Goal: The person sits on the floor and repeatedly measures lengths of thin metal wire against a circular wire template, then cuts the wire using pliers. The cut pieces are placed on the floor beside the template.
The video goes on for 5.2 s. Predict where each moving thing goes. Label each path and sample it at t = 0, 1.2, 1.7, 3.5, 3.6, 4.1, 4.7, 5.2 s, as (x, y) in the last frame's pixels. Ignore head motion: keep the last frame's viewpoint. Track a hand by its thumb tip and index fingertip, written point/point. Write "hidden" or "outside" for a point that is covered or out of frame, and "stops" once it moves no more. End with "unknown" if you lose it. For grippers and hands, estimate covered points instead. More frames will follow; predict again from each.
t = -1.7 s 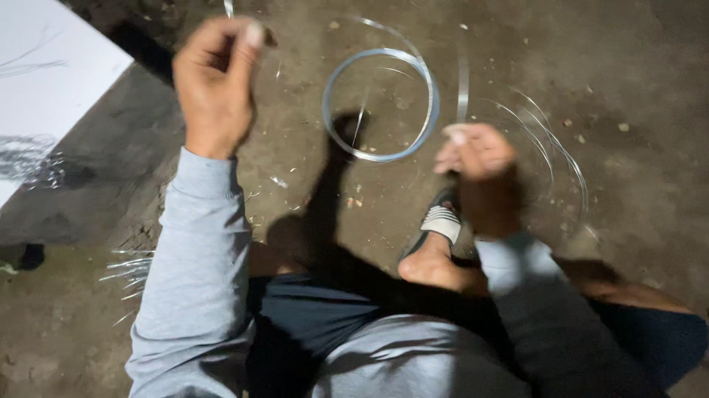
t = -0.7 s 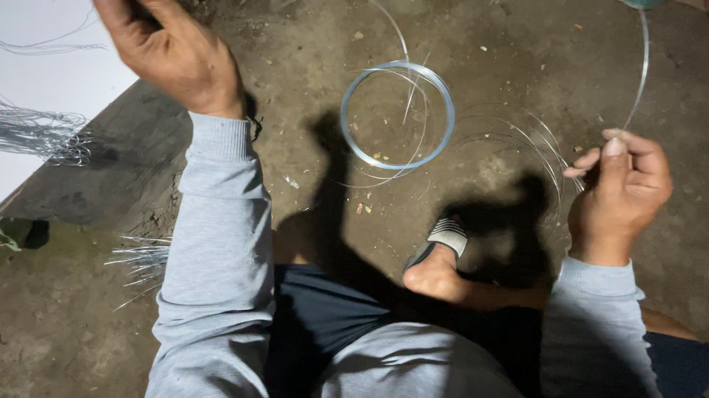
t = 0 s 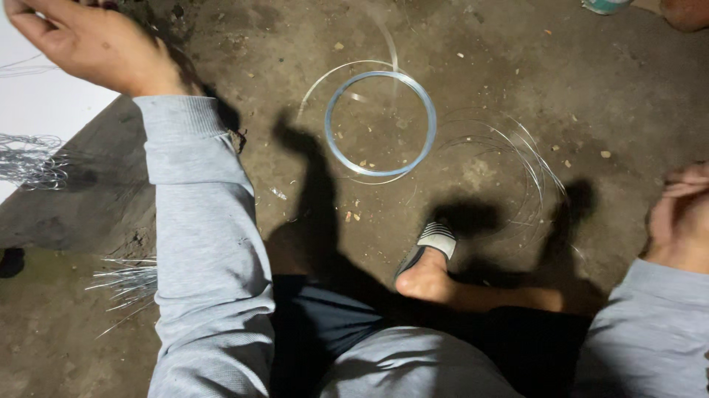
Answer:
thin silver wire strands: (388, 39) (423, 140) (430, 124) (472, 61) (492, 33) (452, 105) (384, 100) (401, 115)
left hand: outside (413, 116)/(414, 130) (422, 132)/(430, 146) outside/(330, 11) (344, 28)/(370, 58) (436, 129)/(450, 125) (386, 70)/(401, 69) (401, 65)/(418, 66)
right hand: outside (444, 142)/(443, 138) (438, 136)/(428, 103) (467, 82)/(448, 84) (489, 51)/(470, 49) (504, 22)/(487, 17) (405, 138)/(391, 140) (401, 139)/(394, 141)

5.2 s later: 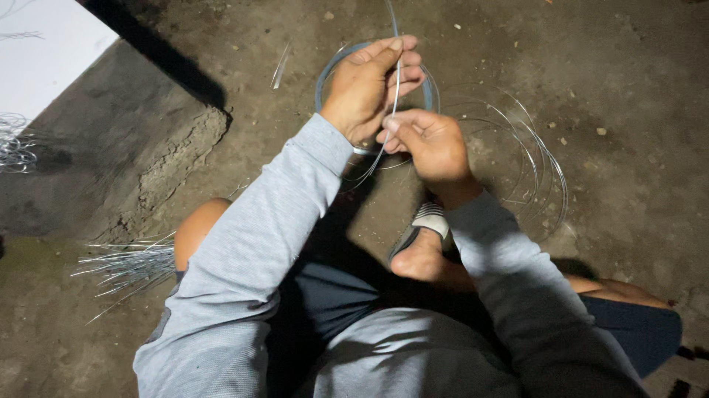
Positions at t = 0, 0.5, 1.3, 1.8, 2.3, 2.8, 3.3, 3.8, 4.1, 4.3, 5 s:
thin silver wire strands: (395, 97) (459, 122) (467, 129) (446, 137) (441, 143) (450, 138) (472, 149) (471, 159) (472, 162) (470, 165) (448, 177)
pliers with blue and white handles: hidden hidden hidden hidden hidden hidden (475, 205) (485, 200) (489, 203) (488, 207) (456, 242)
left hand: (396, 43)/(414, 46) (427, 138)/(431, 146) (434, 144)/(436, 143) (439, 140)/(439, 146) (435, 143)/(432, 151) (441, 142)/(438, 148) (458, 157)/(457, 153) (480, 181)/(479, 177) (480, 186)/(479, 183) (478, 191)/(477, 189) (452, 204)/(448, 202)
right hand: (395, 122)/(387, 124) (508, 85)/(497, 83) (507, 104)/(498, 96) (416, 174)/(411, 170) (466, 255)/(473, 254) (452, 251)/(456, 253) (466, 222)/(463, 217) (473, 210)/(470, 211) (479, 212)/(479, 210) (480, 214)/(480, 216) (455, 253)/(460, 252)

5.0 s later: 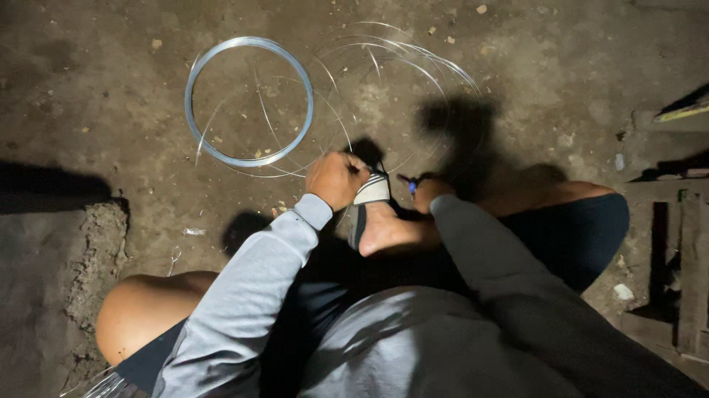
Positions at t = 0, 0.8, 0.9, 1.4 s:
thin silver wire strands: (349, 146) (246, 124) (234, 124) (188, 125)
left hand: (367, 171)/(364, 169) (266, 160)/(272, 156) (259, 160)/(263, 155) (218, 156)/(225, 148)
right hand: (416, 197)/(421, 192) (377, 146)/(374, 131) (371, 140)/(367, 128) (356, 132)/(352, 130)

